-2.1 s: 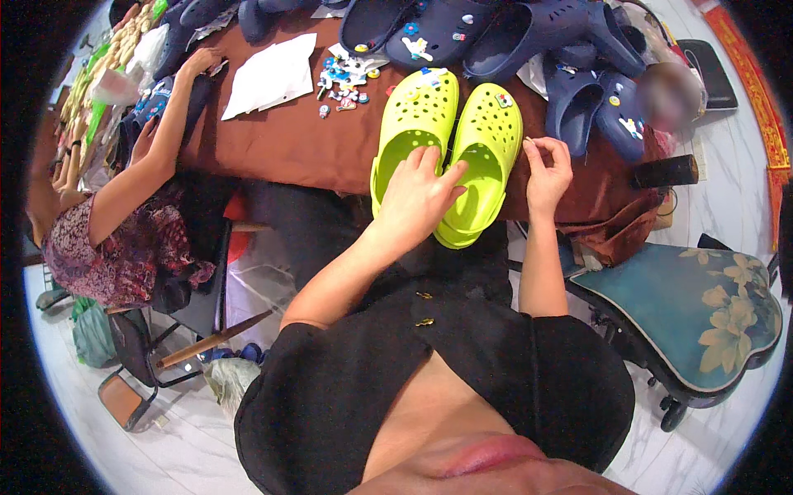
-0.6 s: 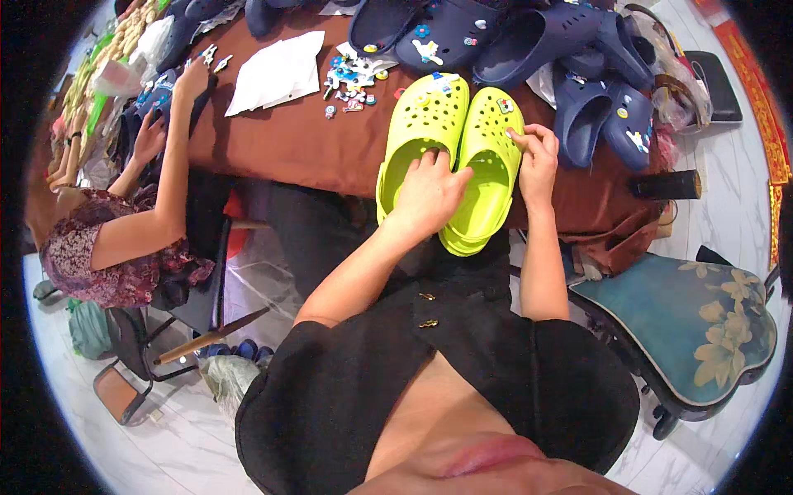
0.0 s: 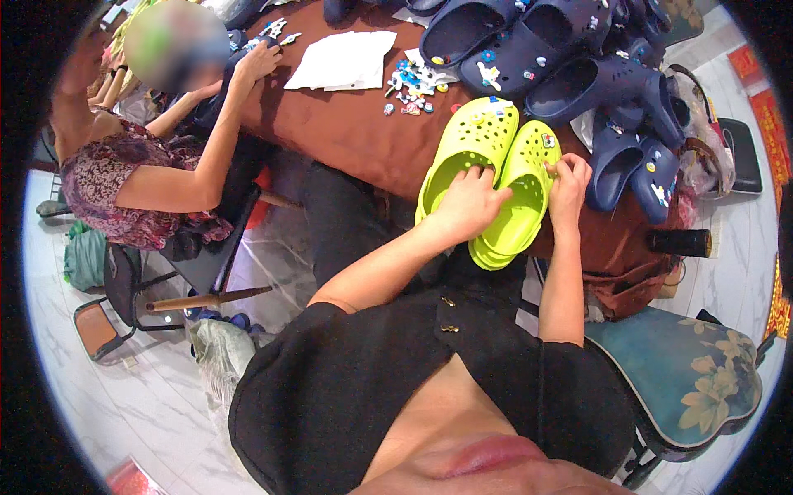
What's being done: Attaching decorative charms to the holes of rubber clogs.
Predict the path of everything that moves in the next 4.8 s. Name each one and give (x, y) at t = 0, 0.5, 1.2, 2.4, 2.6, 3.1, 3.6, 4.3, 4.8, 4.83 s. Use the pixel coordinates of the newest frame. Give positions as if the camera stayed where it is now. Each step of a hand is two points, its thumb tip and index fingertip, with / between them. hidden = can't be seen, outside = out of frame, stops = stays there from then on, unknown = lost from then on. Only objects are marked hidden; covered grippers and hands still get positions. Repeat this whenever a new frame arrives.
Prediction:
left hand: (494, 208)/(503, 195) (497, 207)/(505, 191) (458, 164)/(464, 146) (392, 93)/(392, 79) (403, 81)/(402, 63) (389, 70)/(378, 63) (410, 83)/(402, 70) (408, 60)/(406, 53) stops
right hand: (550, 168)/(554, 167) (559, 181)/(553, 167) stops

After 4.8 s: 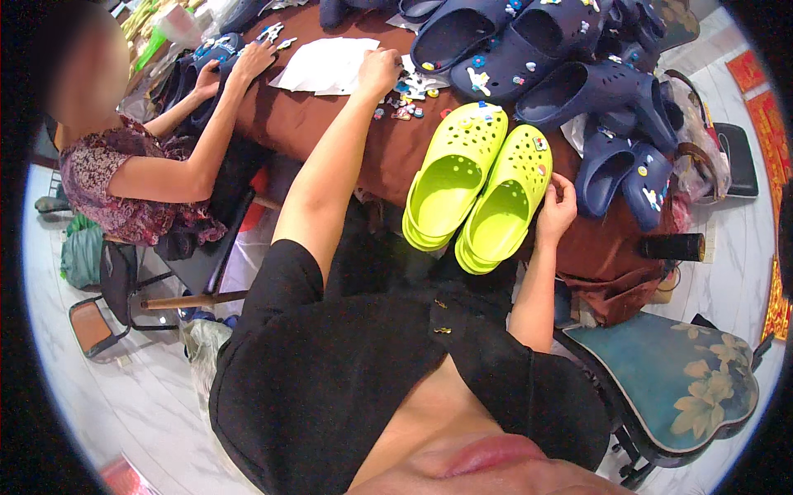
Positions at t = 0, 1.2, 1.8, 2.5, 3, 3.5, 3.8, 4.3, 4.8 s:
left hand: (401, 65)/(397, 62) (445, 129)/(447, 124) (444, 131)/(443, 126) (447, 134)/(445, 127) (447, 137)/(451, 129) (447, 143)/(452, 134) (445, 142)/(451, 134) (432, 144)/(435, 130) (438, 177)/(436, 153)
right hand: (551, 186)/(552, 176) (551, 186)/(554, 176) (551, 186)/(553, 176) (552, 185)/(554, 175) (551, 185)/(554, 177) (513, 169)/(526, 139) (461, 147)/(461, 134) (457, 145)/(459, 140) (455, 152)/(457, 146)

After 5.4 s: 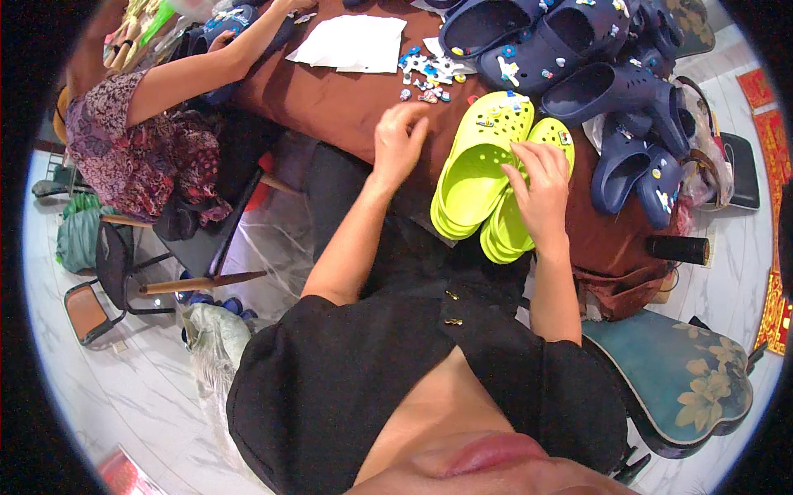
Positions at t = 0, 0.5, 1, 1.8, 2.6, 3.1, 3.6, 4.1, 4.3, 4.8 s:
small white and lavender charm: hidden (414, 89) (404, 90) (410, 141) (477, 201) (518, 200) (554, 138) (544, 137) stops
left hand: (426, 121)/(426, 110) (419, 88)/(419, 78) (391, 68)/(398, 71) (391, 89)/(386, 80) (487, 209)/(489, 187) (504, 204)/(507, 186) (516, 203)/(526, 179) (508, 196)/(521, 183) (508, 198)/(521, 184) (509, 198)/(515, 191)
right hand: (508, 170)/(516, 149) (518, 175)/(523, 164) (517, 174)/(523, 162) (533, 173)/(537, 160) (486, 219)/(495, 206) (524, 210)/(534, 203) (556, 144)/(562, 141) (545, 141)/(550, 138) (544, 141)/(549, 138) (556, 155)/(550, 142)

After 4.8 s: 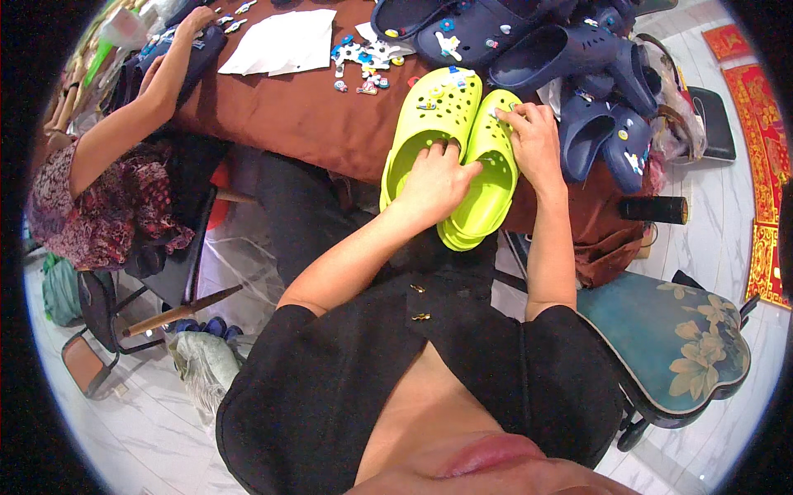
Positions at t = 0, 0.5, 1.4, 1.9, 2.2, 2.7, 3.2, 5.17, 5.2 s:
small teal charm: hidden hidden hidden (337, 66) (338, 63) (404, 123) (452, 209) (515, 157) (515, 157)
left hand: (464, 181)/(470, 172) (464, 181)/(475, 166) (414, 133)/(415, 114) (347, 67)/(331, 67) (333, 60)/(339, 59) (398, 123)/(406, 122) (458, 201)/(458, 205) (466, 187)/(476, 168) (466, 187)/(476, 168)
right hand: (511, 128)/(502, 115) (505, 133)/(496, 119) (549, 155)/(550, 144) (534, 168)/(533, 161) (530, 166)/(530, 159) (535, 174)/(536, 167) (465, 211)/(462, 193) (518, 160)/(517, 157) (517, 160)/(517, 157)

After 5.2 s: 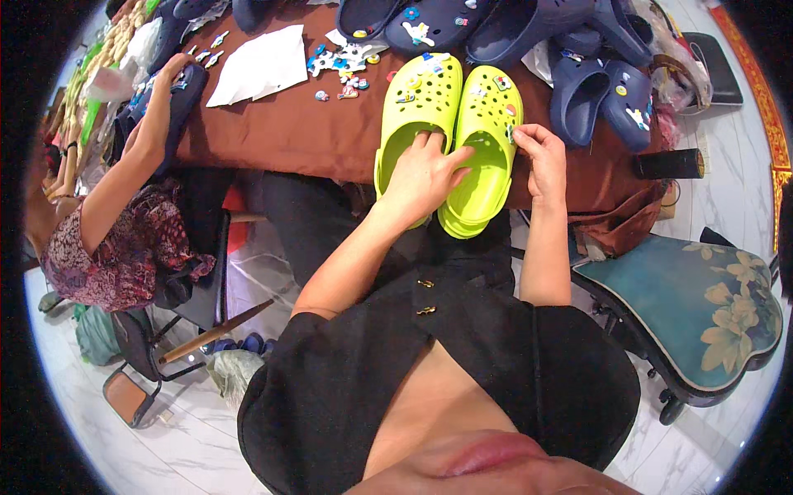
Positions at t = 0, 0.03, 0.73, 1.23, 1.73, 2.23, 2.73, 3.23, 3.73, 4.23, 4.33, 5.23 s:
small teal charm: (511, 132) (510, 132) (508, 128) (506, 130) (506, 131) (493, 132) (507, 130) (505, 131) stops
left hand: (463, 173)/(470, 151) (463, 173)/(470, 151) (462, 173)/(470, 151) (462, 172)/(468, 151) (461, 172)/(469, 151) (455, 170)/(469, 152) (455, 165)/(471, 140) (507, 151)/(503, 144) (506, 146)/(502, 149) (502, 151)/(496, 155) stops
right hand: (514, 135)/(513, 132) (514, 136)/(513, 133) (512, 136)/(512, 125) (514, 138)/(507, 129) (506, 132)/(509, 121) (494, 137)/(509, 108) (506, 133)/(518, 109) (504, 132)/(516, 99) (497, 133)/(508, 103) (495, 137)/(504, 106) (495, 136)/(503, 105) (497, 135)/(507, 98)

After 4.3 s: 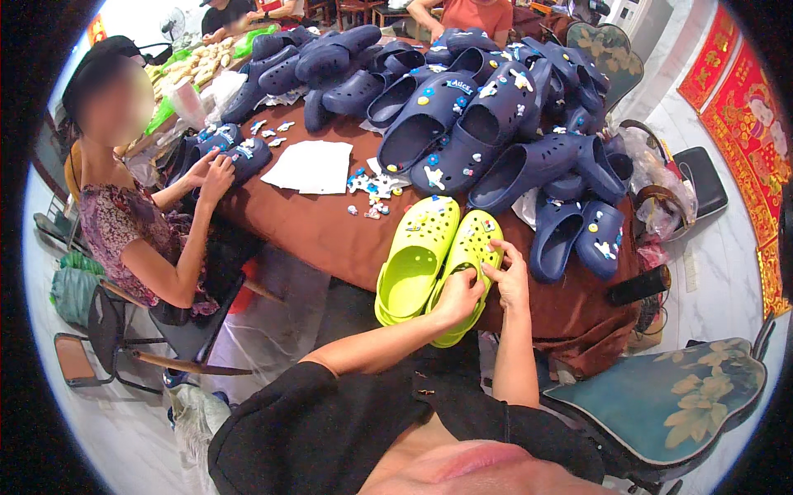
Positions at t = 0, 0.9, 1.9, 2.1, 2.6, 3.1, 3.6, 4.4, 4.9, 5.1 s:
left hand: (482, 284)/(476, 287) (483, 285)/(478, 286) (486, 282)/(480, 278) (485, 284)/(481, 284) (488, 284)/(484, 280) (492, 287)/(480, 274) (491, 287)/(480, 280) (487, 285)/(480, 286) (488, 296)/(485, 271) (466, 317)/(474, 292)
right hand: (481, 270)/(491, 244) (482, 269)/(495, 239) (498, 289)/(491, 270) (495, 287)/(489, 270) (498, 290)/(494, 269) (495, 289)/(495, 270) (495, 288)/(493, 274) (493, 282)/(489, 275) (499, 284)/(498, 269) (513, 285)/(515, 267)

